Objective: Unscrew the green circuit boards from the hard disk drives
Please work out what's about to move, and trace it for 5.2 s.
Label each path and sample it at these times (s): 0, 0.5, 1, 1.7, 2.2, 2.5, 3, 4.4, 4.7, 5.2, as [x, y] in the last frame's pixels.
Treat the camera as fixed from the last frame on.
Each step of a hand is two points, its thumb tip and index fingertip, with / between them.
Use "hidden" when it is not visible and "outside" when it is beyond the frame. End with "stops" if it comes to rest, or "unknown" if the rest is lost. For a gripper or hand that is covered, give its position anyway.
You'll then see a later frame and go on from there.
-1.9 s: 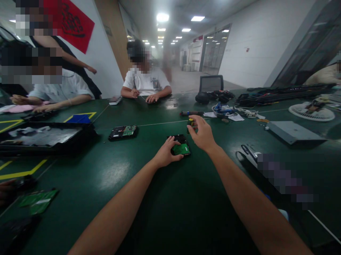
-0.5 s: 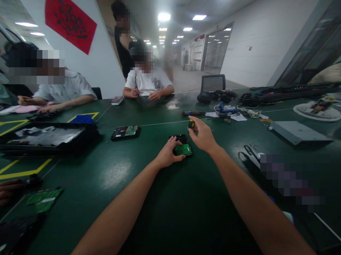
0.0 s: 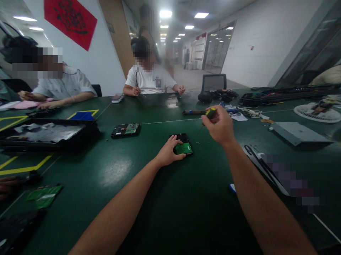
yellow and black screwdriver: [210, 114] [203, 138] [203, 138] [202, 139] [203, 139] [203, 139] [206, 136] [198, 124] stops
right hand: [204, 117]/[207, 111] [202, 140]/[201, 138] [201, 141]/[200, 140] [201, 141]/[201, 141] [201, 141]/[201, 141] [201, 142]/[201, 142] [204, 139]/[203, 138] [193, 126]/[194, 122] [190, 127]/[189, 119] [192, 126]/[190, 117]

